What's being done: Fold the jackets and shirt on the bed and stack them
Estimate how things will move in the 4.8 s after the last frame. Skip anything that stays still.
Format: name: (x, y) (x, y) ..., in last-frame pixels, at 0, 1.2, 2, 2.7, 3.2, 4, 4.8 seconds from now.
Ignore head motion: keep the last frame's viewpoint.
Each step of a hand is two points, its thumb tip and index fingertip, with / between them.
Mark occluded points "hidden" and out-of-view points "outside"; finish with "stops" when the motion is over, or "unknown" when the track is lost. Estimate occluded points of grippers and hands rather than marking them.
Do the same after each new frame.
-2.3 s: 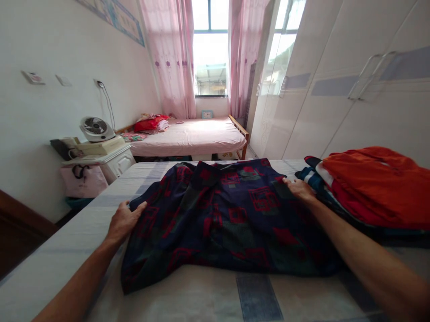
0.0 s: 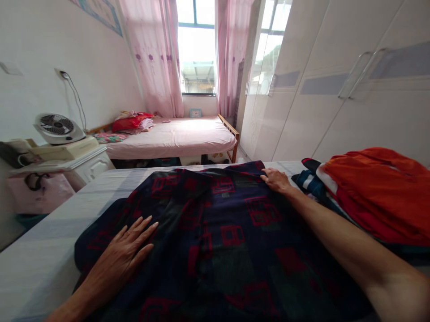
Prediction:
navy shirt with red and green pattern: (215, 237) (207, 244) (212, 228) (210, 215) (199, 216) (195, 218) (207, 216)
left hand: (149, 246)/(158, 224) (139, 283)/(136, 275) (130, 254)/(133, 242) (128, 243)/(132, 225) (162, 273)/(178, 253) (179, 292)/(189, 251) (158, 217)/(166, 211)
right hand: (260, 176)/(261, 172) (351, 317)/(320, 271) (355, 259)/(343, 252) (302, 204)/(301, 190) (229, 183)/(227, 174) (196, 121)/(192, 117) (271, 163)/(270, 160)

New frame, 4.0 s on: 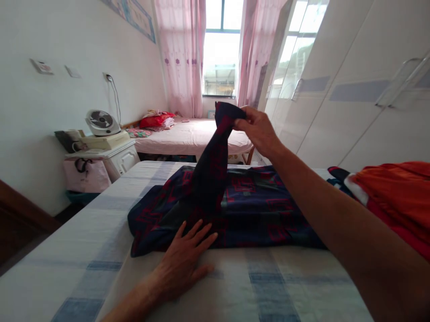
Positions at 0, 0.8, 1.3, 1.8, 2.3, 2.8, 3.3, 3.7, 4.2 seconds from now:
navy shirt with red and green pattern: (225, 207) (235, 208) (229, 207) (228, 206) (230, 209) (232, 212) (233, 213) (230, 216) (229, 217)
left hand: (210, 267)/(219, 236) (193, 204)/(198, 199) (188, 224)/(200, 210) (178, 226)/(189, 223) (202, 236)/(208, 215) (183, 212)/(186, 207) (194, 162)/(193, 165) stops
right hand: (236, 124)/(233, 120) (304, 165)/(304, 163) (294, 221)/(294, 209) (303, 210)/(294, 200) (287, 231)/(283, 214) (312, 215)/(307, 207) (280, 168)/(280, 164) (281, 165)/(281, 164) (280, 167)/(277, 163)

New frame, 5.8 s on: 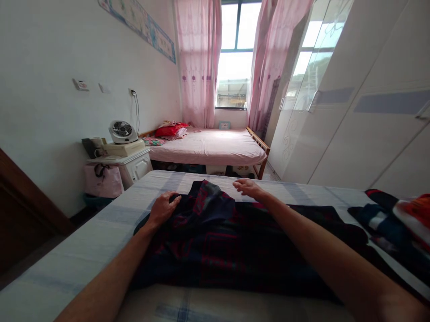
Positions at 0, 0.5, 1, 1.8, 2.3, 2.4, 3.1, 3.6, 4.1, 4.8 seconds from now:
navy shirt with red and green pattern: (235, 243) (222, 237) (245, 255) (241, 247) (232, 250) (238, 252) (243, 250) (255, 248) (244, 246) (242, 245)
left hand: (182, 195)/(182, 195) (175, 193)/(176, 196) (173, 200)/(182, 195) (175, 197)/(178, 196) unknown
right hand: (234, 183)/(234, 188) (234, 161)/(232, 160) unknown

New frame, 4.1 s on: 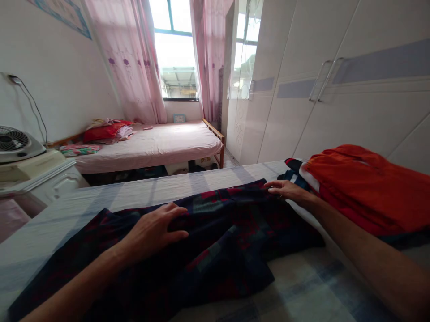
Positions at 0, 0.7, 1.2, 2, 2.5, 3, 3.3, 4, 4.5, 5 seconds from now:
navy shirt with red and green pattern: (191, 246) (194, 243) (192, 244) (192, 251) (195, 248) (195, 239) (196, 238) (203, 235) (202, 236) (205, 232)
left hand: (180, 225)/(184, 213) (170, 205)/(170, 205) (157, 204)/(160, 202) (101, 313)/(148, 263) (113, 276)/(140, 258) (163, 211)/(164, 208) (150, 212)/(157, 208) (133, 224)/(137, 215) (99, 223)/(110, 207) (91, 213)/(92, 211)
right hand: (268, 191)/(264, 187) (262, 186)/(259, 183) (264, 180)/(262, 175) (247, 265)/(237, 249) unknown

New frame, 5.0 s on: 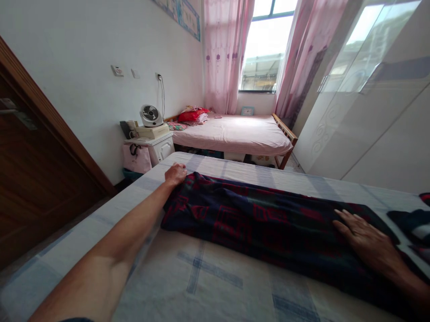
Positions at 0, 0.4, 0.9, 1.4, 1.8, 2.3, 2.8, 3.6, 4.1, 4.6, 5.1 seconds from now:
navy shirt with red and green pattern: (265, 224) (267, 227) (266, 227) (261, 223) (244, 217) (247, 215) (265, 228) (272, 224) (269, 227) (302, 233) (316, 238)
left hand: (192, 170)/(191, 169) (193, 212)/(195, 209) (194, 192)/(203, 185) (207, 178)/(211, 176) (228, 206)/(234, 195) (230, 204)/(236, 195) (182, 188)/(179, 186) (181, 184)/(175, 196) (188, 197)/(186, 196) (227, 172)/(229, 173) (267, 197)/(263, 187)
right hand: (344, 234)/(333, 220) (345, 234)/(333, 222) (342, 230)/(334, 217) (338, 228)/(332, 218) (350, 219)/(342, 213) (395, 232)/(393, 242) (340, 224)/(336, 206) (207, 189)/(207, 184) (251, 189)/(249, 177) (292, 207)/(282, 193) (341, 217)/(325, 210)

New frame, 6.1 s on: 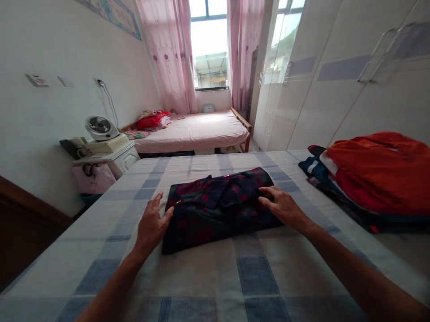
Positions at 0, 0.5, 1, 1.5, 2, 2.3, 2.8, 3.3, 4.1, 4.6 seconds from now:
left hand: (171, 207)/(165, 194) (198, 246)/(206, 243) (181, 227)/(183, 238) (190, 224)/(195, 208) (218, 215)/(204, 188) (212, 210)/(208, 190) (202, 197)/(203, 199) (198, 196)/(199, 198) stops
right hand: (259, 197)/(257, 190) (241, 193)/(236, 191) (244, 198)/(240, 189) (236, 195)/(239, 191) (221, 194)/(221, 194) (217, 206)/(211, 206) (231, 194)/(224, 193) (232, 198)/(227, 194) (227, 203)/(224, 198) (228, 207)/(224, 208)

